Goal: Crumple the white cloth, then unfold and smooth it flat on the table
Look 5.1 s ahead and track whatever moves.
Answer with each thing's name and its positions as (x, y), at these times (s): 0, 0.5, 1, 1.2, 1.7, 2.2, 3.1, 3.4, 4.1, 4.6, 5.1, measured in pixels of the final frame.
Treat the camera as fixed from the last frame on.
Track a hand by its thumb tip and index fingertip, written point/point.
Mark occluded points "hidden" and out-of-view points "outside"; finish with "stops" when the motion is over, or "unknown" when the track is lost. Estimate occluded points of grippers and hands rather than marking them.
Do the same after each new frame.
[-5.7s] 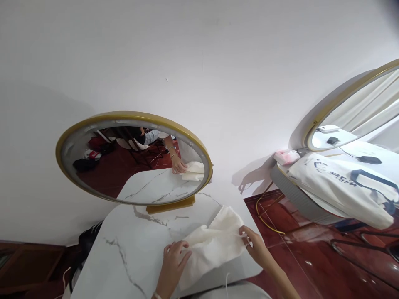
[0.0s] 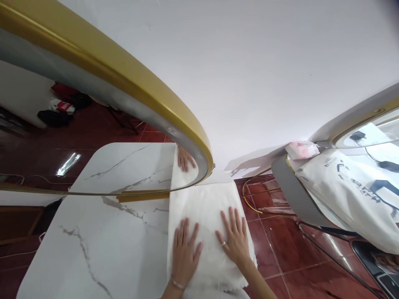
white cloth: (208, 234) (213, 198) (208, 235) (208, 220) (206, 234) (200, 238) (169, 237) (153, 241) (121, 247) (136, 246) (103, 250)
left hand: (197, 240)/(198, 223) (204, 195)/(203, 182) (199, 255)/(196, 237) (201, 237)/(198, 219) (198, 255)/(193, 235) (164, 197)/(166, 195) (156, 207)/(150, 193) (146, 211)/(151, 198) (149, 214)/(153, 198) (177, 216)/(181, 199) (149, 218)/(154, 201)
right hand: (219, 228)/(223, 211) (219, 186)/(223, 174) (218, 251)/(220, 232) (218, 229)/(219, 213) (214, 247)/(215, 227) (210, 251)/(211, 232) (169, 286)/(162, 259) (152, 288)/(144, 263) (117, 294)/(114, 266) outside/(130, 270) outside/(92, 276)

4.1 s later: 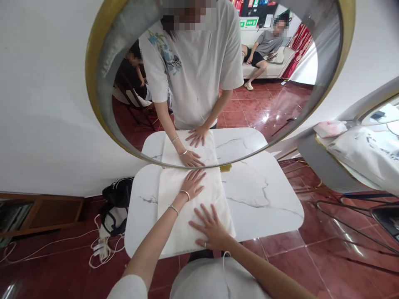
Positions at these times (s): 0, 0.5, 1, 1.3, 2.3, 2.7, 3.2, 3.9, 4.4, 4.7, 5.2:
white cloth: (190, 210) (203, 209) (178, 213) (159, 218) (167, 203) (164, 203) (167, 198) (163, 216) (172, 207) (174, 210) (172, 214)
left hand: (204, 186)/(206, 173) (229, 186)/(231, 172) (205, 189)/(208, 175) (188, 193)/(191, 178) (171, 174)/(172, 165) (159, 186)/(156, 175) (163, 173)/(157, 164) (153, 216)/(149, 202) (161, 201)/(158, 187) (159, 206)/(156, 193) (156, 208)/(154, 194)
right hand: (197, 243)/(189, 223) (211, 246)/(203, 225) (181, 253)/(175, 230) (161, 259)/(155, 235) (175, 175)/(177, 168) (175, 182)/(176, 172) (168, 172)/(169, 165) (147, 220)/(144, 216) outside unknown

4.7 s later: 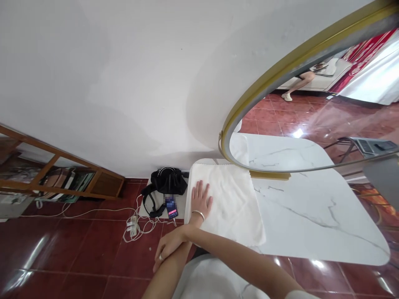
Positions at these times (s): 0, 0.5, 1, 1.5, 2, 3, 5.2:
white cloth: (226, 204) (224, 208) (218, 216) (213, 215) (211, 211) (332, 91) (274, 145)
left hand: (210, 197)/(209, 184) (207, 198)/(207, 185) (203, 208)/(202, 195) (186, 180)/(185, 178) (189, 178)/(186, 183) outside/(317, 5) (219, 145)/(210, 135)

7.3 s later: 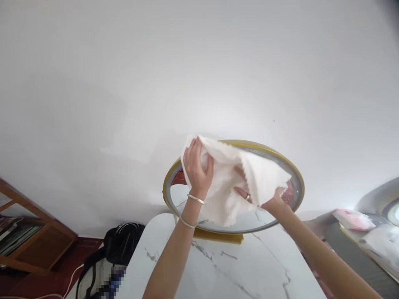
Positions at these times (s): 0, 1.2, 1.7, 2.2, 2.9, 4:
white cloth: (232, 179) hidden (282, 197) (247, 243) (241, 269) outside

